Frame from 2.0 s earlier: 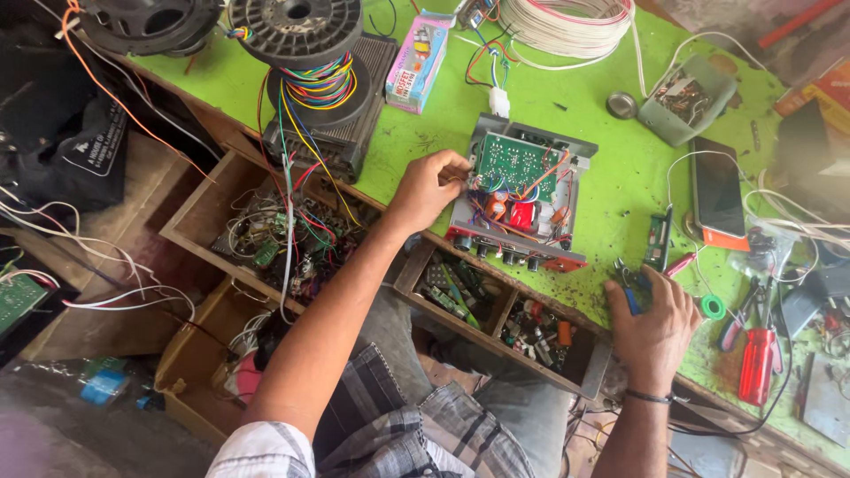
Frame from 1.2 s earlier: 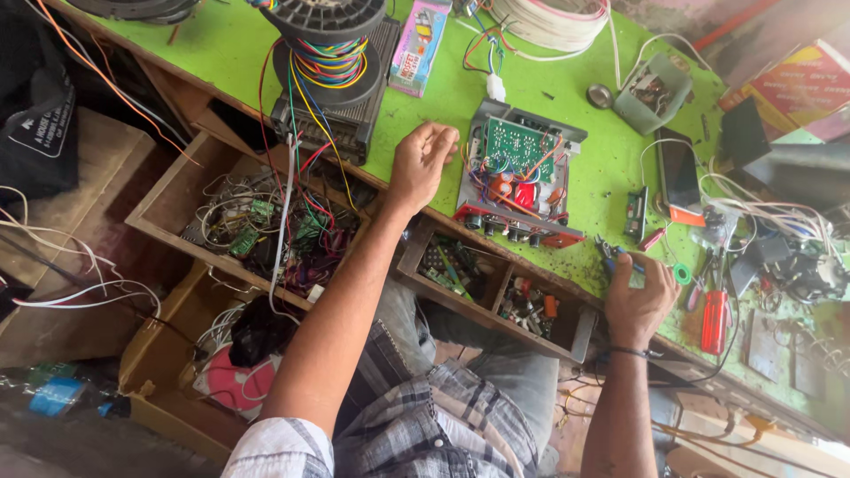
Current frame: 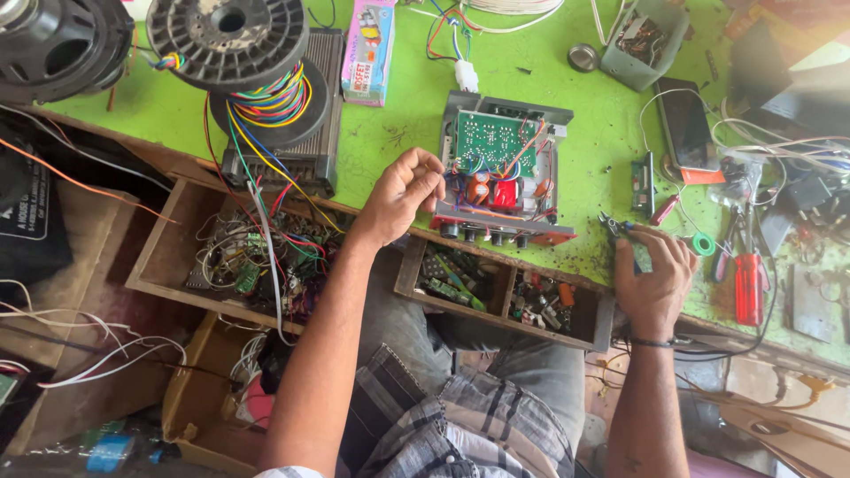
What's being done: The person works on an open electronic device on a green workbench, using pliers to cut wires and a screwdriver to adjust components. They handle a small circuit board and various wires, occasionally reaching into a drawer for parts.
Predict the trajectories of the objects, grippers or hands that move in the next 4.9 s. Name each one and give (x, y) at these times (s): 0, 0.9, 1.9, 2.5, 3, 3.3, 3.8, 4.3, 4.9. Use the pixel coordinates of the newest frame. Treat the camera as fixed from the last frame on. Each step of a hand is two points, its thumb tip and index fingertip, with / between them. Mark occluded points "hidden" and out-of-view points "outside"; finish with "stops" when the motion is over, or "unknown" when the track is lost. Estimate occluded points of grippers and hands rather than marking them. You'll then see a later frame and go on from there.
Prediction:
open electronic device with green circuit board: (503, 170) (529, 188) (504, 196) (516, 173) (501, 180) (498, 178) (504, 175) (509, 176) (522, 168)
left hand: (438, 173)/(440, 173) (564, 156)/(565, 152) (508, 249)/(491, 237) (486, 193)/(464, 184) (490, 225)/(475, 210) (504, 225)/(493, 216) (501, 222)/(487, 217) (455, 155)/(440, 154) (522, 239)/(514, 230)
right hand: (625, 243)/(633, 238) (563, 248)/(565, 225) (555, 201)/(562, 196) (559, 207)/(566, 206) (545, 206)/(551, 202) (562, 199)/(570, 199) (571, 206)/(569, 209) (496, 262)/(525, 238) (614, 208)/(621, 191)

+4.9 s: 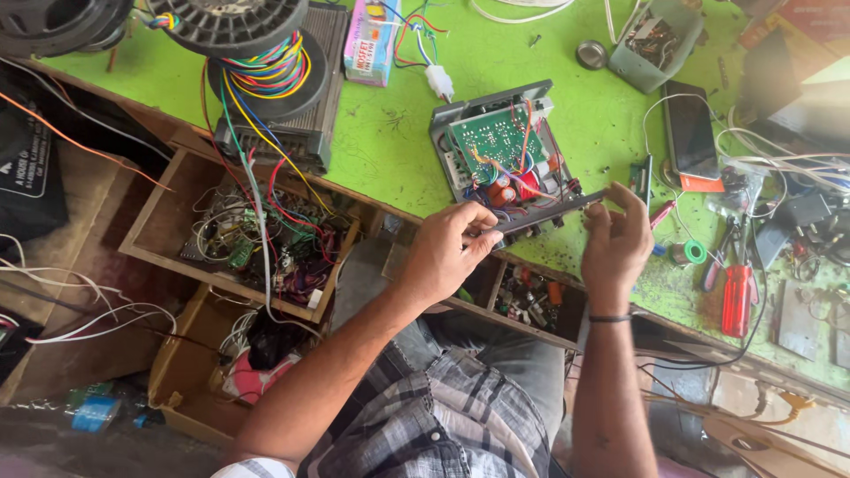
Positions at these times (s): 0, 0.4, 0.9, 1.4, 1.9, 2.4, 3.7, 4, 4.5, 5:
small circuit board with black faceplate: (641, 179) (641, 179) (641, 179) (637, 190) (582, 252) (576, 241) (591, 217) stops
left hand: (499, 233)/(492, 223) (506, 235)/(498, 229) (572, 186)/(608, 159) (558, 197)/(578, 181) (563, 194)/(578, 179) (565, 195)/(577, 189) (413, 137)/(414, 133) (411, 133)/(407, 135) (420, 140)/(413, 141) (424, 140)/(417, 140)
right hand: (599, 209)/(607, 192) (556, 224)/(564, 222) (565, 217)/(567, 212) (637, 210)/(655, 207) (592, 279)/(595, 272) (561, 266)/(593, 242) (599, 248)/(609, 241) (641, 287)/(637, 277) (614, 292)/(616, 276) (605, 277)/(610, 261)

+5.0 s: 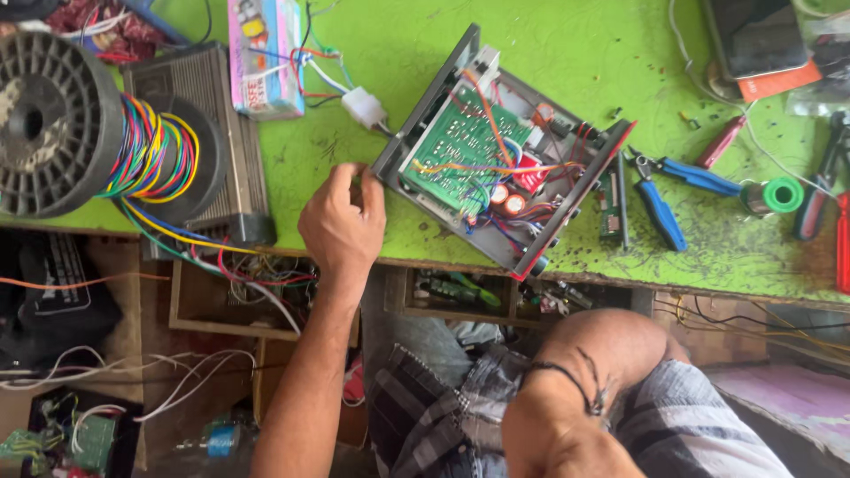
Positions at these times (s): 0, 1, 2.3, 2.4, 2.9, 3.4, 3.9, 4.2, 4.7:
open electronic device with green circuit board: (497, 154) (497, 154) (497, 154) (497, 154) (477, 177) (444, 186) (444, 184) (441, 187) (435, 199)
small circuit board with black faceplate: (614, 202) (614, 202) (614, 202) (614, 202) (632, 186) (640, 206) stops
left hand: (368, 171)/(362, 172) (365, 173)/(359, 177) (358, 178)/(350, 175) (356, 178)/(346, 172) (371, 187)/(363, 163) (337, 195)/(328, 170) (338, 192)/(325, 166) (340, 195)/(326, 166) (332, 211)/(314, 171)
right hand: (587, 449)/(589, 424) (535, 465)/(549, 436) (563, 294)/(570, 270) (577, 279)/(580, 251) (568, 219)/(578, 206) (534, 231)/(550, 216) (551, 220)/(565, 207) (553, 206)/(582, 200) (582, 180)/(598, 163)

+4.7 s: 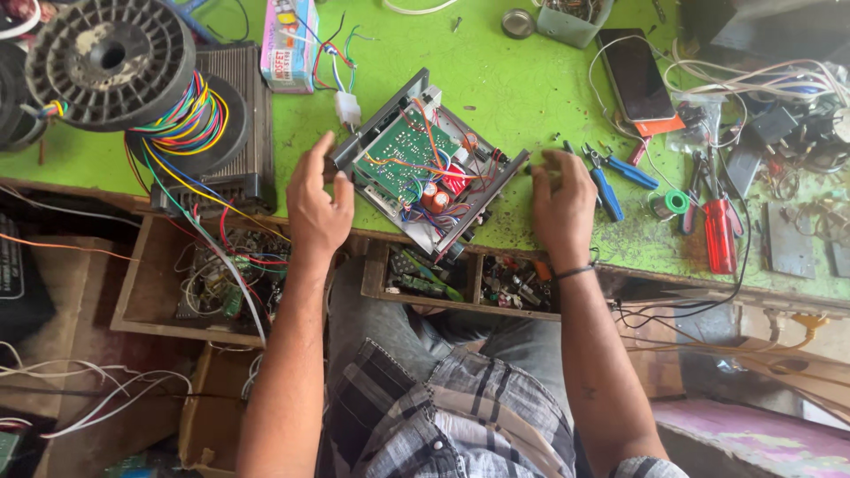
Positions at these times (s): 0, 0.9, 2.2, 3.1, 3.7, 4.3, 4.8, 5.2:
left hand: (339, 170)/(330, 133) (480, 189)/(482, 176) (481, 185)/(485, 189) (468, 175)/(487, 184) (475, 175)/(495, 184) (481, 188)/(495, 186) (477, 190)/(490, 186) (470, 201)/(483, 201)
right hand: (535, 168)/(545, 156) (524, 201)/(526, 196) (527, 226)/(533, 214) (499, 206)/(508, 200) (501, 206)/(509, 198) (500, 202)/(511, 199) (513, 206)/(519, 195) (737, 202)/(750, 201)

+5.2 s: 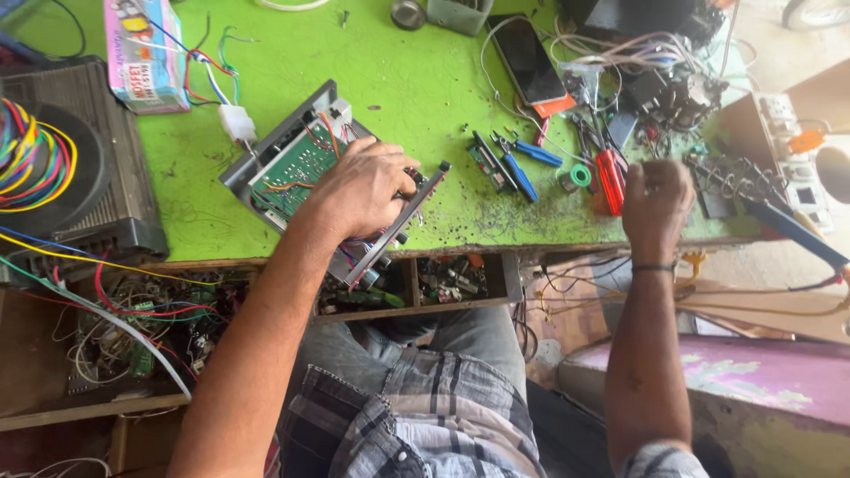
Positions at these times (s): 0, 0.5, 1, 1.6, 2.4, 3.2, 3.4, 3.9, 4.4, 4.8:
open electronic device with green circuit board: (335, 183) (338, 184) (341, 180) (349, 181) (338, 209) (329, 211) (326, 219) stops
pliers with red and grey handles: (594, 139) (591, 135) (600, 145) (676, 118) (527, 453) (462, 305) (452, 283) (434, 282) stops
left hand: (397, 204)/(409, 201) (401, 201)/(409, 198) (404, 202)/(412, 198) (412, 204)/(419, 196) (406, 226)/(414, 222) (393, 232)/(398, 225) (390, 247)/(397, 238) stops
right hand: (629, 167)/(638, 165) (581, 155)/(598, 160) (598, 155)/(613, 154) (674, 109)/(668, 122) (564, 463)/(511, 436) (475, 321)/(444, 328) (443, 330)/(463, 328) (422, 322)/(446, 326) (418, 334)/(437, 325) (422, 330)/(442, 315)

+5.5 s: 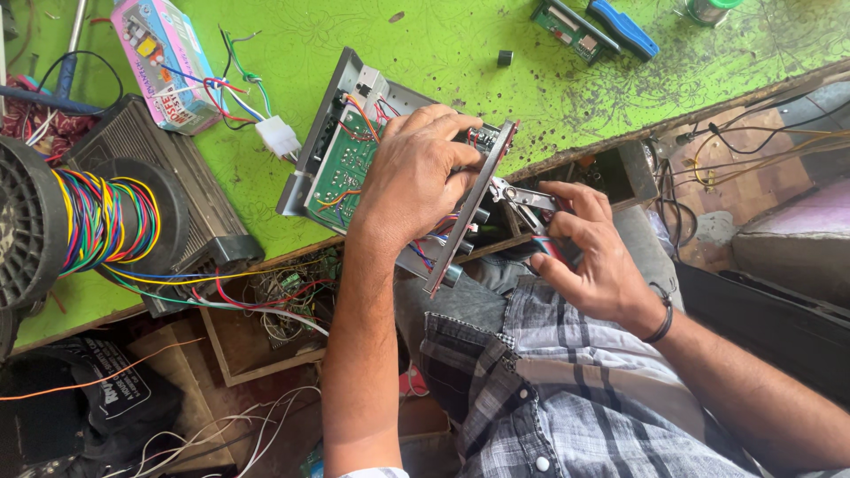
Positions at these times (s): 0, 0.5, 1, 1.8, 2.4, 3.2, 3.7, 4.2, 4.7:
right hand: (538, 263)/(561, 250) (546, 249)/(551, 259) (552, 246)/(561, 253) (544, 245)/(556, 241) (551, 261)/(565, 250) (559, 232)/(524, 245) (568, 214)/(536, 235) (570, 209)/(535, 235) (568, 206)/(535, 232)

